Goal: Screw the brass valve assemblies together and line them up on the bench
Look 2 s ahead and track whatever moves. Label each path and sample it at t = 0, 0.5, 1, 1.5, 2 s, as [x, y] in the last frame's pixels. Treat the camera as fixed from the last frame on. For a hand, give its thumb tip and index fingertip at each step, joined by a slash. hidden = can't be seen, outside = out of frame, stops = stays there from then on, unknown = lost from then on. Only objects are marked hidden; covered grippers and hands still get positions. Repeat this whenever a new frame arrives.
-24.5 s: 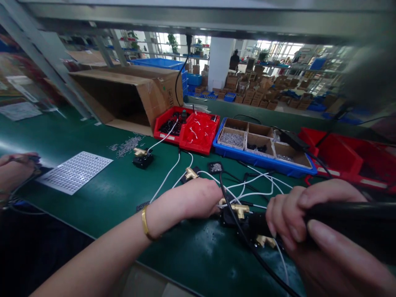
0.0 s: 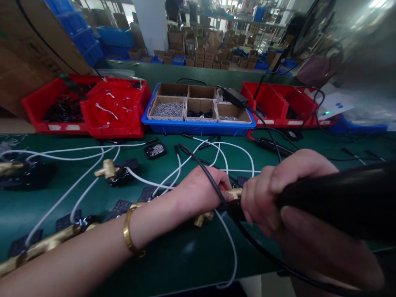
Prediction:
black electric screwdriver: [316, 202] [258, 238] [235, 263] [256, 258] [358, 247]
left hand: [230, 197]/[227, 199] [233, 202]/[230, 197] [232, 199]/[229, 199] [228, 200]/[229, 200] [236, 202]/[238, 192]
right hand: [280, 208]/[283, 196] [261, 243]/[272, 219] unknown

